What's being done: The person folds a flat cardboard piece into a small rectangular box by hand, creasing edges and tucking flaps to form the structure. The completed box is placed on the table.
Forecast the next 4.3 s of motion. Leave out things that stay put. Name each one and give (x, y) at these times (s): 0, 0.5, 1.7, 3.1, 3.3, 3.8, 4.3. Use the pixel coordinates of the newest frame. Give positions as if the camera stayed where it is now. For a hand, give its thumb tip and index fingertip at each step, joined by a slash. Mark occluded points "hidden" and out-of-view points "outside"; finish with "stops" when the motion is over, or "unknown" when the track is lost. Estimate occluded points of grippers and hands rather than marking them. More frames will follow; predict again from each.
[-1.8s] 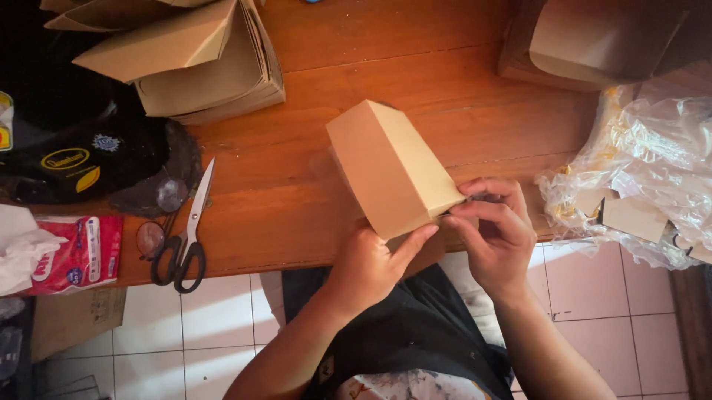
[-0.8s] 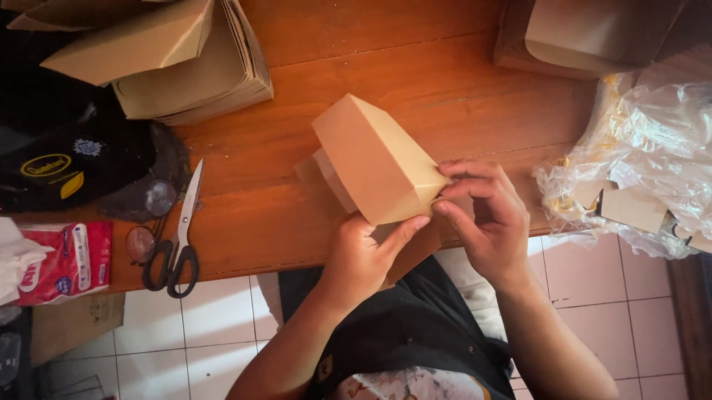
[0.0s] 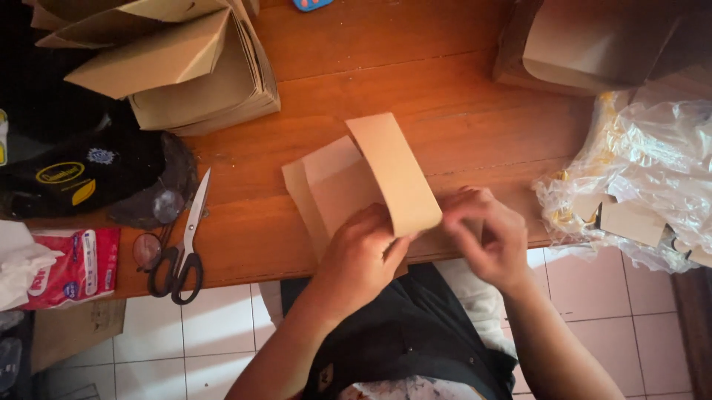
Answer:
brown cardboard food box: (365, 189) (403, 193) (373, 178) (365, 178) (367, 179) (363, 209) (360, 202)
left hand: (414, 229)/(410, 228) (368, 230)/(372, 247) (443, 208)/(429, 185) (425, 212)/(421, 205) (423, 215)/(424, 213) (430, 223)/(422, 218) (420, 224)/(417, 222)
right hand: (443, 223)/(445, 218) (489, 157)/(499, 129) (454, 202)/(460, 190) (434, 203)/(442, 202) (437, 204)/(445, 202) (438, 207)/(443, 206) (431, 217)/(435, 216)

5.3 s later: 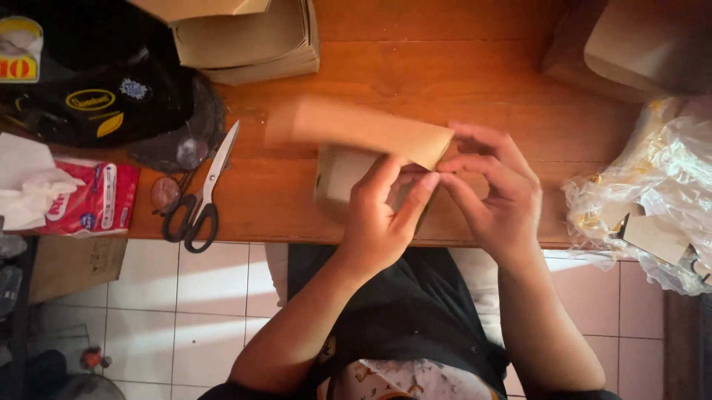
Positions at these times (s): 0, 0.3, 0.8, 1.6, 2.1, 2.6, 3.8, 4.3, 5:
brown cardboard food box: (367, 150) (396, 122) (428, 181) (458, 161) (467, 163) (463, 151) (479, 141) (475, 143) (440, 168)
left hand: (433, 179)/(427, 174) (429, 175)/(437, 138) (353, 166)/(348, 153) (402, 163)/(397, 146) (412, 154)/(410, 144) (409, 137)/(407, 131) (442, 142)/(426, 89) (422, 136)/(409, 88) (384, 133)/(379, 100)
right hand: (440, 171)/(441, 169) (444, 154)/(488, 139) (499, 122)/(503, 105) (440, 155)/(440, 150) (423, 161)/(428, 159) (421, 145)/(425, 141) (429, 149)/(432, 146) (445, 136)/(428, 127) (492, 124)/(498, 94)

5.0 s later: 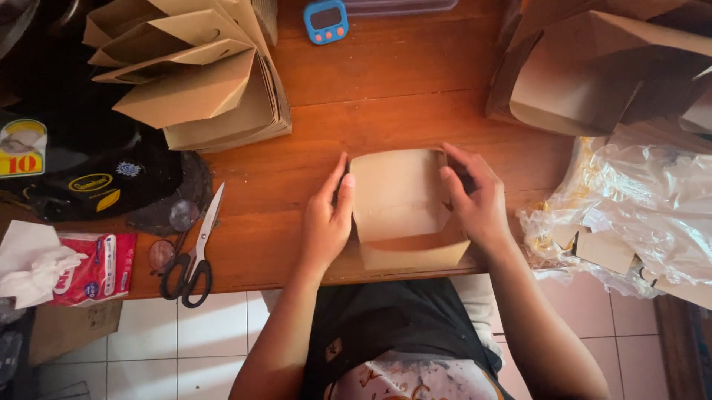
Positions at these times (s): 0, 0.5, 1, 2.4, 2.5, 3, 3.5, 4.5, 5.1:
left hand: (352, 185)/(345, 157) (354, 185)/(347, 155) (348, 188)/(347, 160) (359, 192)/(361, 154) (359, 193)/(361, 155) (360, 193)/(363, 159) (359, 194)/(360, 159) (367, 185)/(363, 149) (358, 204)/(372, 189)
right hand: (445, 169)/(445, 144) (444, 167)/(435, 152) (442, 168)/(433, 152) (435, 181)/(430, 161) (433, 183)/(430, 163) (429, 180)/(423, 161) (428, 184)/(420, 160) (413, 175)/(403, 143) (461, 191)/(456, 182)

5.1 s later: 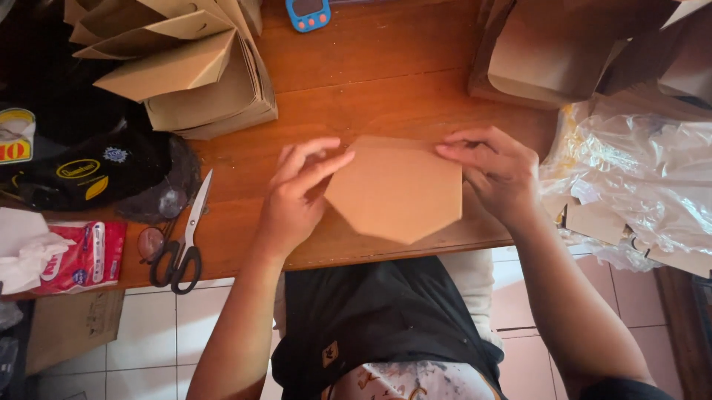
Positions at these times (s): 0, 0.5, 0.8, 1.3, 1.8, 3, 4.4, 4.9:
brown cardboard food box: (396, 189) (400, 167) (380, 141) (360, 142) (353, 156) (352, 168) (408, 173) (498, 165)
left hand: (341, 175)/(353, 156) (362, 180)/(339, 190) (347, 151)/(338, 165) (405, 188)/(387, 160) (376, 202)/(383, 196) (353, 196)/(356, 186) (343, 178)/(317, 145) (452, 198)/(437, 150)
right hand: (443, 159)/(438, 150) (432, 190)/(437, 188) (422, 176)/(429, 141) (413, 167)/(405, 145) (388, 197)/(391, 161) (385, 213)/(370, 209) (440, 159)/(440, 153) (527, 172)/(562, 169)

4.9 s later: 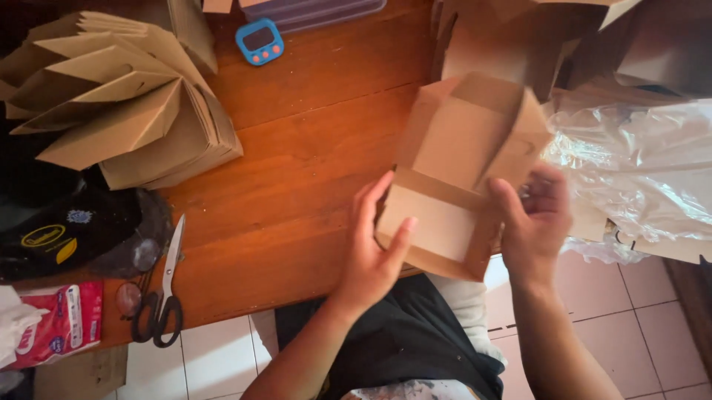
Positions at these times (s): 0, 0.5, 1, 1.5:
brown cardboard food box: (458, 180) (635, 119) outside outside
left hand: (412, 223)/(392, 176) (581, 204)/(548, 123) (684, 98)/(692, 11) (686, 59)/outside
right hand: (492, 182)/(525, 174) (667, 165)/(679, 136) outside outside

